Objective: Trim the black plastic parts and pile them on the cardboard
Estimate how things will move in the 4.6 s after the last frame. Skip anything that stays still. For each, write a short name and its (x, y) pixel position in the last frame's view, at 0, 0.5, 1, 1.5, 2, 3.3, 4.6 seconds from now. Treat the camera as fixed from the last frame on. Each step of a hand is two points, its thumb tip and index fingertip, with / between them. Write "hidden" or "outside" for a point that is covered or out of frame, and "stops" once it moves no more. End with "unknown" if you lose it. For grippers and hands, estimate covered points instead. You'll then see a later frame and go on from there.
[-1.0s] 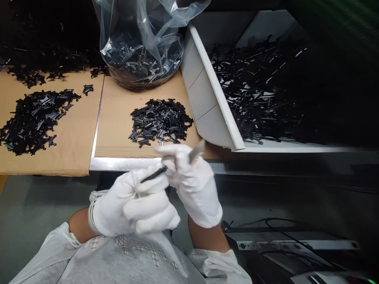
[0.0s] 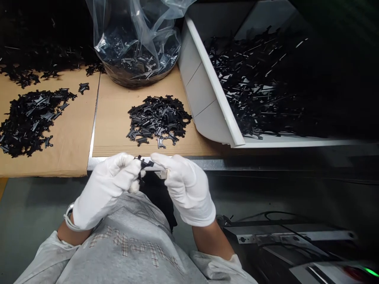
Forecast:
metal trimming blade: (162, 174) (170, 154) (195, 156) (182, 148) (178, 151) (150, 206) (189, 168)
black plastic part: (144, 166) (148, 182) hidden hidden hidden hidden hidden
black plastic part: hidden hidden hidden hidden (64, 129) (147, 204) (146, 181)
left hand: (142, 159)/(135, 178) (147, 170)/(138, 189) (141, 121)/(133, 126) (54, 140)/(48, 145) (64, 130)/(66, 133) (157, 180)/(142, 190) (146, 163)/(144, 181)
right hand: (167, 174)/(151, 156) (168, 160)/(158, 148) (192, 152)/(185, 151) (180, 149)/(175, 149) (174, 158)/(169, 149) (152, 210)/(123, 171) (146, 169)/(157, 179)

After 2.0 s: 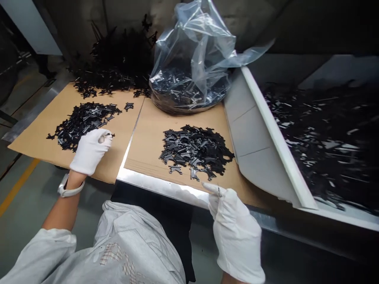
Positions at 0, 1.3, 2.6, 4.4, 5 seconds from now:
metal trimming blade: (219, 191) (210, 248) (249, 220) hidden (221, 188)
black plastic part: (109, 136) (196, 241) (191, 215) (159, 149) (159, 149)
left hand: (110, 137)/(109, 140) (210, 220)/(186, 223) (198, 198)/(183, 213) (92, 145)/(89, 144) (95, 141)/(92, 144)
right hand: (212, 197)/(208, 185) (212, 253)/(179, 199) (197, 203)/(201, 217) unknown

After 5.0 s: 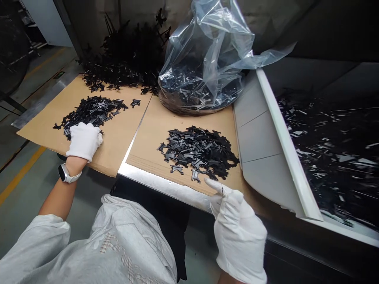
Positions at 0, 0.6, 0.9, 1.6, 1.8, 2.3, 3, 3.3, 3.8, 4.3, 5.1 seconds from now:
metal trimming blade: (223, 191) (198, 225) (201, 233) (208, 242) (207, 240) (240, 226) (249, 217) (247, 216) (230, 218) (207, 222) (234, 215)
black plastic part: (101, 133) (195, 206) (200, 214) (200, 220) (201, 221) (201, 223) (201, 215) (199, 221) (194, 211) (191, 218) (164, 165)
left hand: (100, 134)/(96, 137) (198, 206)/(192, 204) (209, 211)/(209, 228) (216, 223)/(226, 242) (226, 227)/(218, 241) (210, 210)/(176, 235) (205, 203)/(186, 214) (196, 196)/(187, 209) (197, 203)/(184, 212) (193, 201)/(177, 213) (169, 159)/(159, 166)
right hand: (218, 194)/(210, 181) (190, 218)/(207, 178) (193, 225)/(202, 189) (195, 232)/(200, 193) (191, 229)/(206, 192) (206, 222)/(194, 193) (199, 204)/(211, 219) (210, 214)/(203, 220) (228, 210)/(191, 197) (215, 225)/(185, 196) (232, 211)/(210, 194)

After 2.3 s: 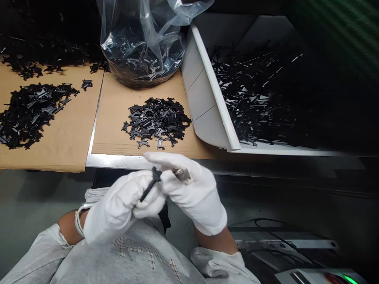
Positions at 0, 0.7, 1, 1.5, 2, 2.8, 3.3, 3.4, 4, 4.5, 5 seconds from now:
metal trimming blade: (181, 174) (188, 163) (187, 163) (178, 170) (161, 181) (183, 166) (183, 155) (183, 153) (180, 155) (162, 152) (178, 151)
black plastic part: (150, 185) (153, 177) (153, 183) (150, 176) (147, 183) (128, 143) (130, 137) stops
black plastic part: hidden hidden hidden hidden hidden hidden hidden hidden (37, 124) (128, 157) (146, 166)
left hand: (154, 170)/(136, 203) (154, 166)/(145, 181) (148, 161)/(144, 176) (153, 167)/(144, 180) (146, 168)/(139, 183) (131, 136)/(124, 145) (70, 119)/(65, 118) (52, 124)/(41, 120) (40, 123)/(37, 123) (127, 153)/(124, 155) (137, 152)/(142, 173)
right hand: (154, 182)/(146, 160) (150, 168)/(165, 177) (159, 174)/(160, 180) (173, 164)/(150, 165) (165, 181)/(143, 165) (181, 163)/(165, 155) unknown

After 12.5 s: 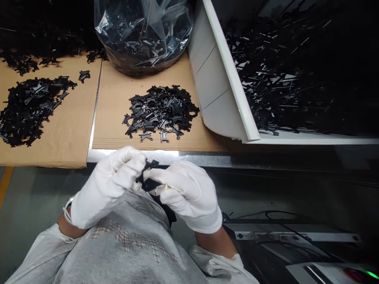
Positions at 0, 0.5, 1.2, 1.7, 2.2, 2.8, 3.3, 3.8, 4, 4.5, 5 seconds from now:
metal trimming blade: (158, 190) (186, 168) (176, 156) (175, 156) (179, 145) (151, 177) (144, 200) (147, 207) (149, 209) (151, 195) (144, 198)
black plastic part: (148, 170) (128, 133) hidden hidden hidden hidden hidden hidden hidden hidden hidden
black plastic part: hidden hidden hidden (43, 122) (145, 147) (141, 158) hidden hidden hidden (144, 182) (148, 185)
left hand: (153, 159)/(133, 172) (132, 128)/(131, 136) (42, 122)/(40, 121) (29, 113)/(33, 118) (141, 143)/(135, 155) (144, 146)/(145, 167) unknown
right hand: (159, 191)/(144, 177) (179, 170)/(164, 162) (177, 157)/(172, 154) (177, 159)/(171, 154) (142, 141)/(141, 149) (155, 182)/(144, 131) (148, 201)/(133, 151) (148, 210)/(122, 164) (154, 207)/(127, 166) (157, 222)/(130, 151) (149, 206)/(127, 145)

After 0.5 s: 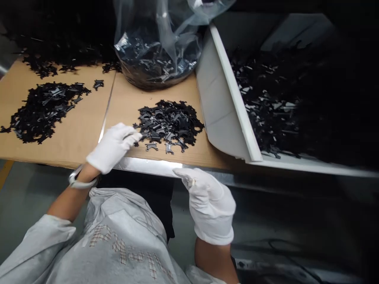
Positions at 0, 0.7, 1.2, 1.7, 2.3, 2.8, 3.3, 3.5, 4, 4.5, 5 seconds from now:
metal trimming blade: (193, 183) (182, 169) (180, 170) (190, 160) (164, 188) (160, 209) (163, 215) (165, 218) (168, 205) (162, 207) (164, 207)
black plastic part: hidden hidden (58, 122) (156, 158) (153, 168) hidden hidden hidden (156, 192) (160, 195) (163, 199)
left hand: (141, 137)/(139, 145) (56, 121)/(54, 120) (47, 113)/(49, 117) (152, 154)/(145, 164) (158, 158)/(155, 177) unknown
right hand: (186, 184)/(171, 175) (182, 171)/(178, 168) (182, 173)/(176, 167) (154, 153)/(152, 160) (166, 193)/(161, 144) (160, 210)/(154, 162) (162, 219)/(143, 173) (167, 217)/(148, 175) (171, 232)/(152, 162) (162, 215)/(151, 157) (162, 217)/(148, 163)

